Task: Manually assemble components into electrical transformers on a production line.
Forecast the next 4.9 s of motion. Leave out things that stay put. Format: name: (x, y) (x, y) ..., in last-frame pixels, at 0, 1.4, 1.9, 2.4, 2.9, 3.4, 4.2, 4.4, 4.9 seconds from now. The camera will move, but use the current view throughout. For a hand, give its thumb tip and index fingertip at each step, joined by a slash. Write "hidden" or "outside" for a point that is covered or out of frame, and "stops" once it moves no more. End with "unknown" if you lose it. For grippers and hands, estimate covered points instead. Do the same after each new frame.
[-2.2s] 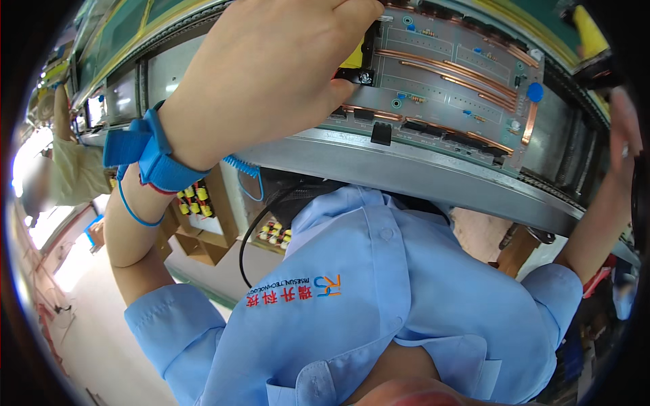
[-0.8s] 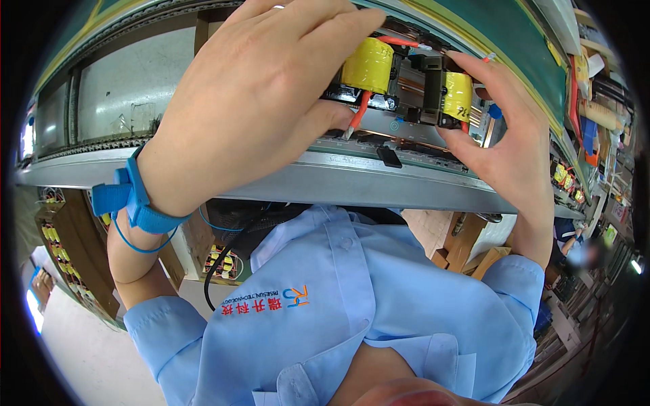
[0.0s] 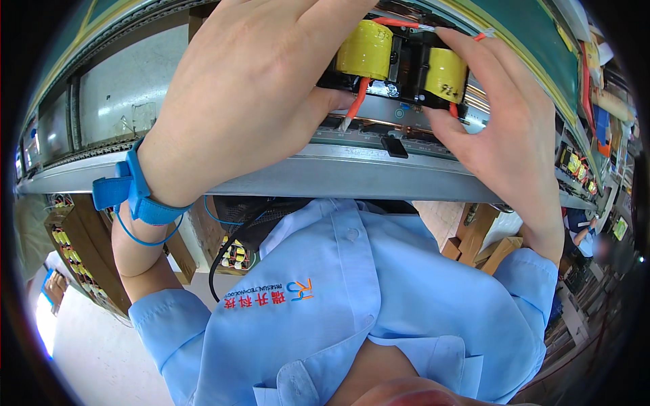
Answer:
yellow transformer with red leads: (364, 51) (371, 69) (380, 56) (371, 1) hidden hidden (313, 36) (316, 33) (355, 50)
yellow transformer marked 436: (445, 75) (443, 74) (428, 67) (420, 66) (543, 149) (543, 149) (430, 76) (421, 72) (441, 74)
left hand: (310, 93)/outside (332, 69)/(389, 18) (341, 88)/(391, 19) (358, 75)/outside unknown
right hand: (447, 102)/(439, 33) (442, 99)/(446, 35) (430, 111)/(442, 58) (425, 104)/(432, 36) unknown

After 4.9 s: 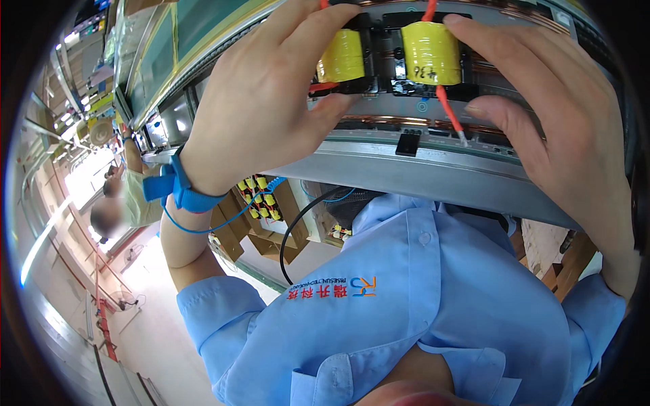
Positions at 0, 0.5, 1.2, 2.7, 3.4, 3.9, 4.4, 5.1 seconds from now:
yellow transformer with red leads: hidden hidden hidden hidden (139, 11) (119, 69) outside outside
left hand: (326, 91)/(352, 7) (344, 96)/(349, 13) (359, 88)/(361, 13) unknown
right hand: (480, 98)/(454, 19) (496, 97)/(463, 25) unknown

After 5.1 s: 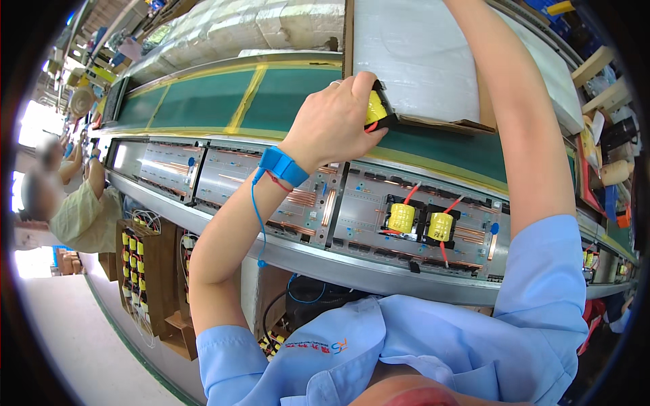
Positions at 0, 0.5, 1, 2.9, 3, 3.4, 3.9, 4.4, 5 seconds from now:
yellow transformer with red leads: (376, 107) (358, 75) (336, 97) (384, 218) (385, 218) (384, 209) (366, 200) (373, 202) (383, 210)
white-taped transformer with long white wires: hidden hidden (597, 237) (468, 229) (468, 229) (471, 235) (489, 235) (490, 234) (485, 236)
left hand: (374, 131)/(362, 83) (372, 91)/(356, 48) (328, 112)/(317, 85) (384, 248)/(366, 173) (384, 248)/(366, 173) (387, 235)/(377, 172) (360, 223)/(354, 168) (356, 229)/(366, 172) (360, 227)/(393, 189)

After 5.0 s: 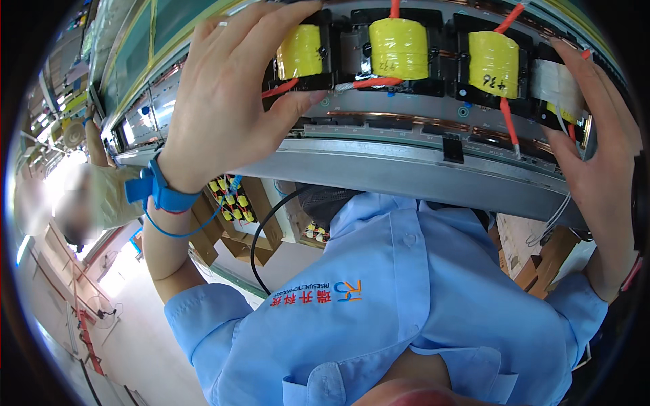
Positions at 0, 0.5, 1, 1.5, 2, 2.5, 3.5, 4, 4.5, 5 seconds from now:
yellow transformer with red leads: (301, 52) (327, 52) (308, 50) stops
left hand: (300, 90)/(319, 11) (304, 84)/(324, 5) (281, 92)/(276, 18) (265, 85)/(277, 69) (286, 99)/(297, 77) (291, 95)/(298, 76) (392, 58)/outside (472, 136)/(498, 121) (517, 59)/(526, 22) (532, 146)/(550, 141)
right hand: (545, 95)/(524, 2) (554, 103)/(530, 20) unknown

